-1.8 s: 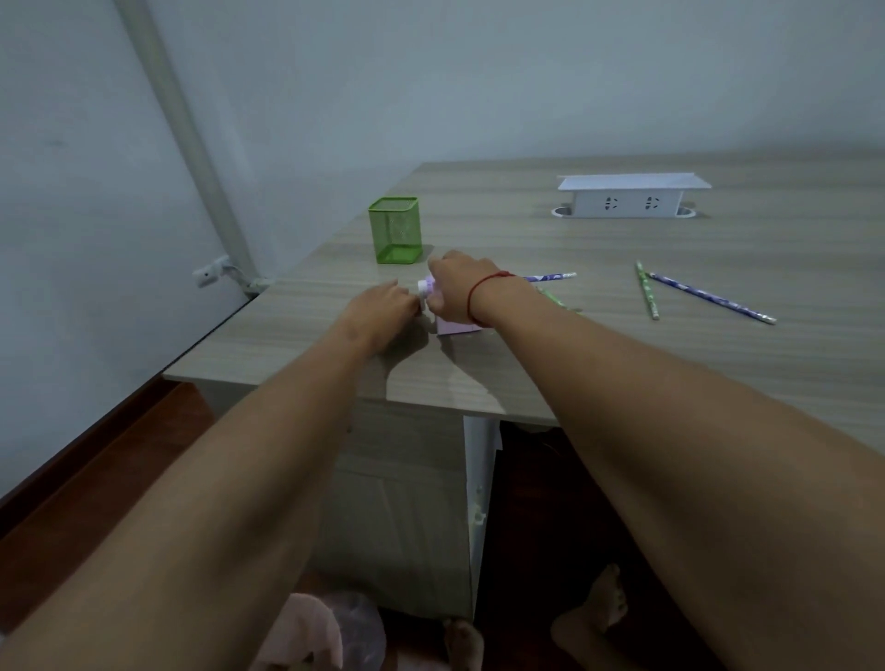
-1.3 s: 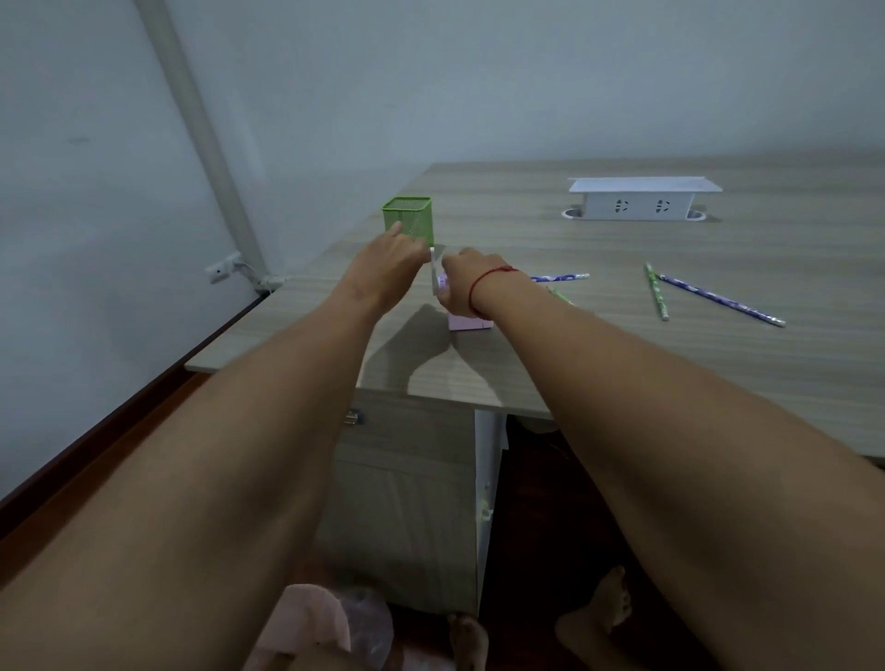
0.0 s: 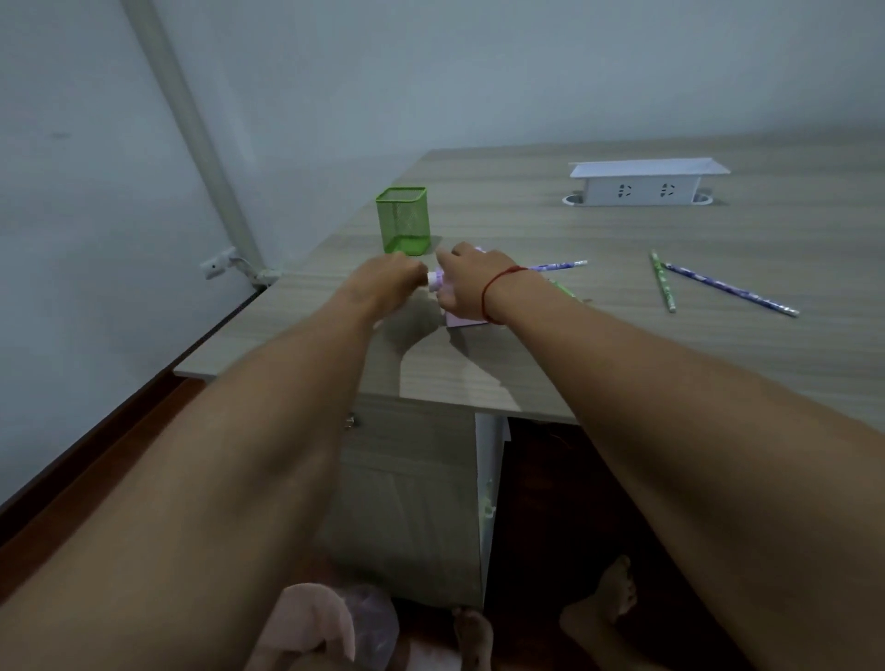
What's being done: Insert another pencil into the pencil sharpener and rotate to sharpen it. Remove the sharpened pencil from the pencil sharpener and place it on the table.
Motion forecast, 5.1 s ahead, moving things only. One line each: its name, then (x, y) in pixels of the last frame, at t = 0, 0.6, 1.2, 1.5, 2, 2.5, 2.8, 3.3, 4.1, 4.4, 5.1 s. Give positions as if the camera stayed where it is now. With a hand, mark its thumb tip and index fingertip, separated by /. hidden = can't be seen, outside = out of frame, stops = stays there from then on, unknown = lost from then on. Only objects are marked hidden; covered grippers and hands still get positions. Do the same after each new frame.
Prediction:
left hand: (421, 284)/(417, 288) (409, 270)/(420, 268) (426, 320)/(425, 321) (411, 272)/(418, 274) (406, 260)/(414, 258) (418, 293)/(421, 295) (422, 323)/(424, 321) (403, 253)/(422, 258) (423, 308)/(419, 310) (427, 312)/(422, 308) (456, 250)/(458, 265)
right hand: (440, 279)/(445, 258) (435, 271)/(449, 255) (437, 277)/(446, 259) (436, 278)/(443, 254) (435, 272)/(447, 253) (440, 279)/(448, 257) (436, 278)/(441, 255) (438, 282)/(441, 251) (434, 282)/(440, 251) (492, 255)/(491, 245) (551, 264)/(541, 268)

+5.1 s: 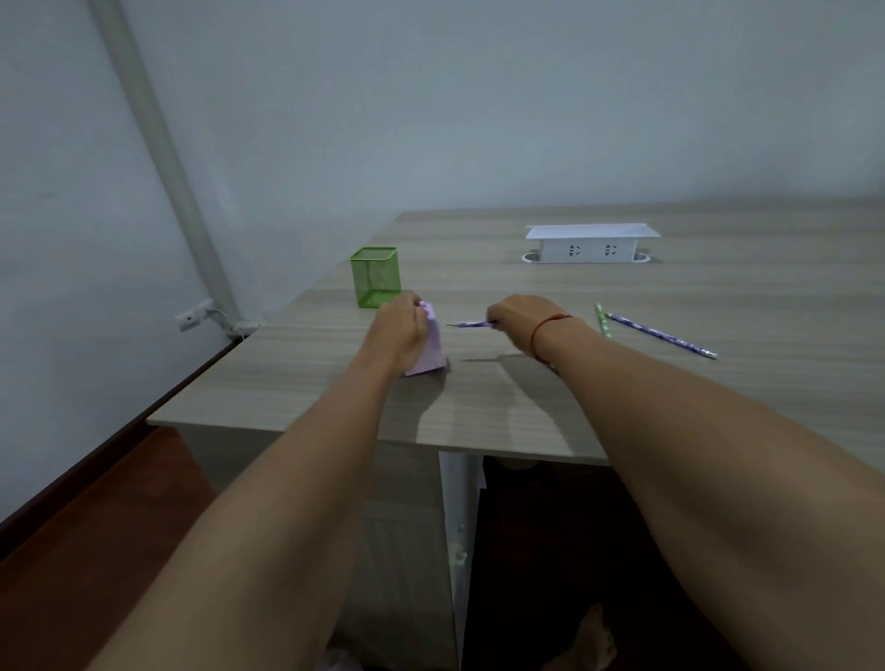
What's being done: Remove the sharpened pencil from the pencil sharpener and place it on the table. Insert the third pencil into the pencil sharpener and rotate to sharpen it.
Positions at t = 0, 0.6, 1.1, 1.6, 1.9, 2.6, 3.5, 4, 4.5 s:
pink crank pencil sharpener: (426, 339) (459, 340) (459, 340) (457, 341) (459, 341) (432, 359) stops
blue patterned pencil: (489, 324) (554, 329) (548, 345) (553, 354) stops
green patterned pencil: (603, 322) (603, 322) (603, 322) (603, 322) (607, 318) (506, 337) (510, 358) stops
left hand: (419, 304)/(422, 317) (449, 305)/(454, 312) (451, 304)/(453, 313) (449, 306)/(452, 314) (450, 307)/(453, 312) (423, 325)/(438, 327) stops
right hand: (504, 316)/(497, 319) (565, 326)/(557, 317) (549, 340)/(549, 338) (633, 314)/(634, 315) (612, 336)/(615, 328) (571, 335)/(551, 328) (579, 361)/(554, 350) (575, 353)/(553, 346) (576, 350)/(553, 342)

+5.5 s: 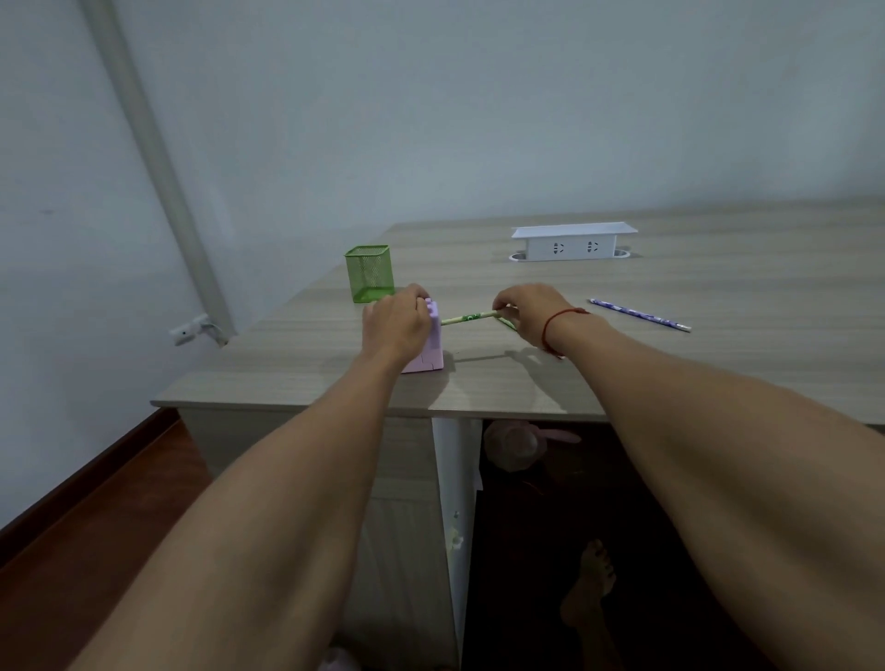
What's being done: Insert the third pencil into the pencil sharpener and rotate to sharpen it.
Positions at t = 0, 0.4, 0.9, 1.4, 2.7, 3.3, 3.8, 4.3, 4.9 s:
pink crank pencil sharpener: (426, 338) (427, 338) (416, 338) stops
left hand: (411, 295)/(423, 297) (413, 296)/(425, 302) (373, 346)/(385, 353) (382, 359)/(382, 367) (365, 341)/(375, 338) (385, 353)/(373, 356) (365, 296)/(368, 296) (370, 330)/(368, 331) (380, 342)/(376, 343)
right hand: (504, 304)/(496, 308) (486, 316)/(480, 324) (436, 350)/(410, 290) (386, 338)/(394, 320) (392, 339)/(399, 315) (391, 336)/(398, 315) (392, 331)/(396, 312) (389, 338)/(397, 316) (391, 334)/(393, 310)

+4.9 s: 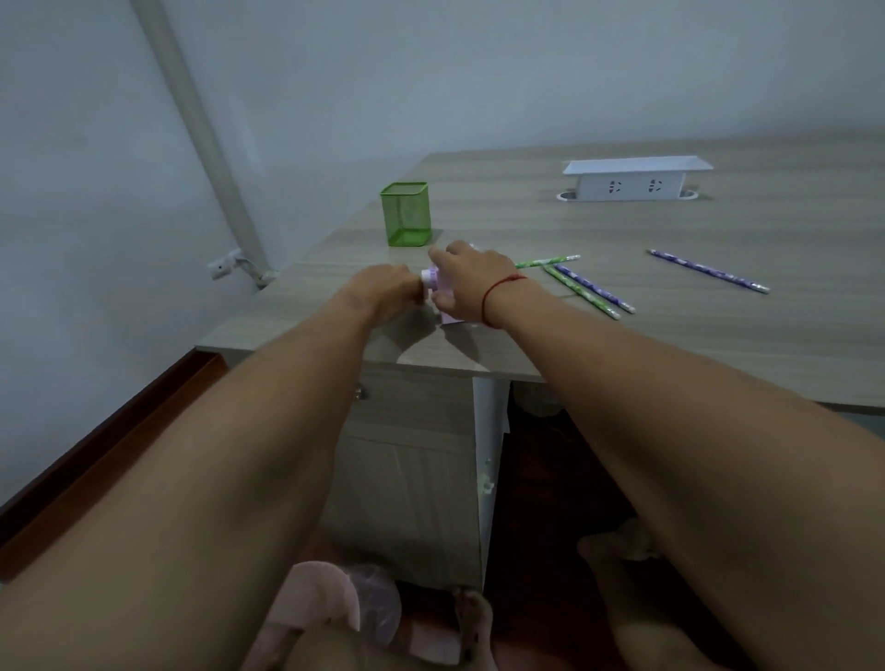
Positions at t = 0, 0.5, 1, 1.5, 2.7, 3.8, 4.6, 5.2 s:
left hand: (420, 294)/(416, 294) (408, 243)/(406, 244) (413, 313)/(408, 312) (409, 282)/(407, 282) (411, 301)/(415, 296) (412, 240)/(406, 241) (414, 280)/(408, 282) (412, 232)/(412, 229)
right hand: (433, 287)/(435, 259) (431, 287)/(442, 261) (432, 285)/(440, 259) (431, 282)/(436, 255) (430, 282)/(442, 258) (431, 285)/(439, 251) (429, 278)/(431, 257) (431, 279)/(439, 235)

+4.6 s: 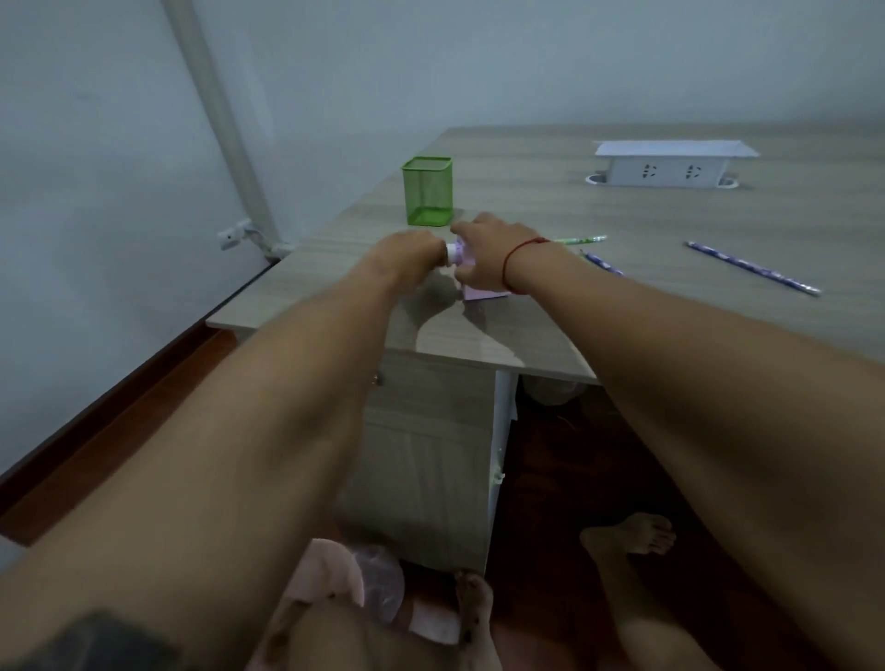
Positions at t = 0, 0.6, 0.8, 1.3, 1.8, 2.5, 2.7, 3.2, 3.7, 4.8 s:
green patterned pencil: (571, 241) (571, 241) (571, 241) (571, 241) (571, 241) (571, 241) (571, 241) (571, 241) (571, 241) (520, 244)
left hand: (437, 263)/(430, 265) (440, 212)/(440, 209) (429, 252)/(439, 252) (444, 288)/(438, 285) (440, 204)/(438, 206) (440, 288)/(438, 285) (430, 257)/(432, 257) (432, 247)/(437, 247) (438, 261)/(433, 263) (484, 223)/(486, 234)
right hand: (455, 263)/(457, 240) (457, 264)/(466, 217) (456, 266)/(472, 223) (455, 260)/(465, 232) (460, 261)/(469, 220) (455, 260)/(463, 228) (455, 264)/(459, 227) (453, 267)/(462, 222) (452, 262)/(463, 224) (530, 243)/(522, 236)

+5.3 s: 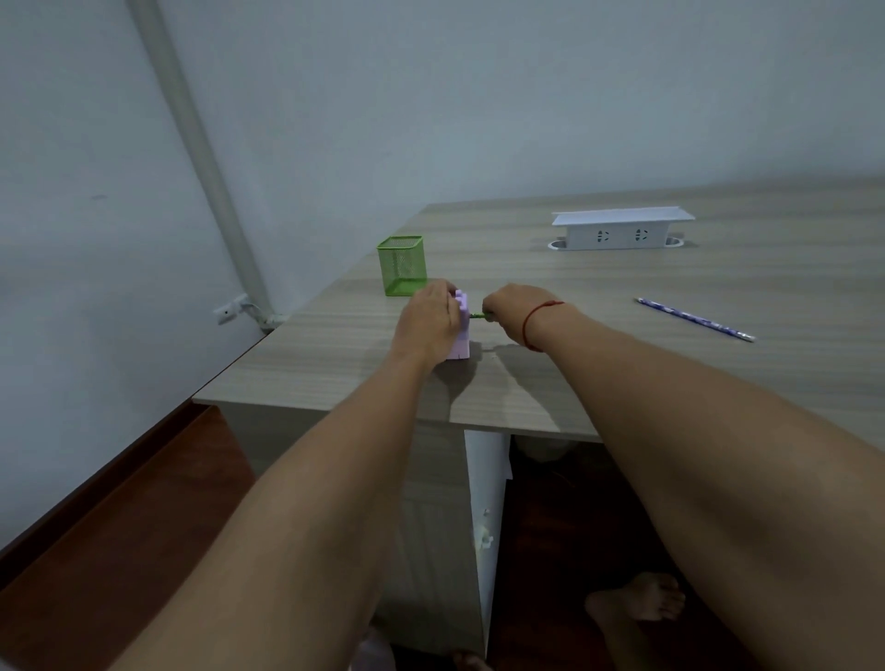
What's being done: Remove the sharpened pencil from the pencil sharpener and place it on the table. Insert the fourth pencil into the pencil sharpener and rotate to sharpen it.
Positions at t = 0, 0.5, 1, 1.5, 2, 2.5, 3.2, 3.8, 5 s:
pink crank pencil sharpener: (455, 327) (455, 327) (451, 328) (506, 323) (509, 320) (508, 322) (472, 340) stops
green patterned pencil: (481, 315) (486, 316) (576, 311) (596, 312) (592, 333) (612, 338) hidden hidden hidden
blue patterned pencil: (694, 318) (694, 318) (694, 318) (694, 318) (694, 318) (670, 321) (532, 324) (514, 322) (507, 323)
left hand: (447, 297)/(451, 297) (446, 298)/(452, 299) (438, 295)/(445, 301) (499, 291)/(505, 296) (503, 289)/(503, 293) (498, 293)/(500, 292) (465, 305)/(471, 306) (459, 303)/(467, 304) (466, 308)/(473, 310)
right hand: (510, 310)/(495, 308) (514, 311)/(498, 309) (602, 302)/(587, 302) (612, 316)/(608, 308) (607, 302)/(609, 309) (674, 318)/(673, 310) (557, 329)/(539, 327) (530, 320)/(520, 325) (516, 322)/(522, 326)

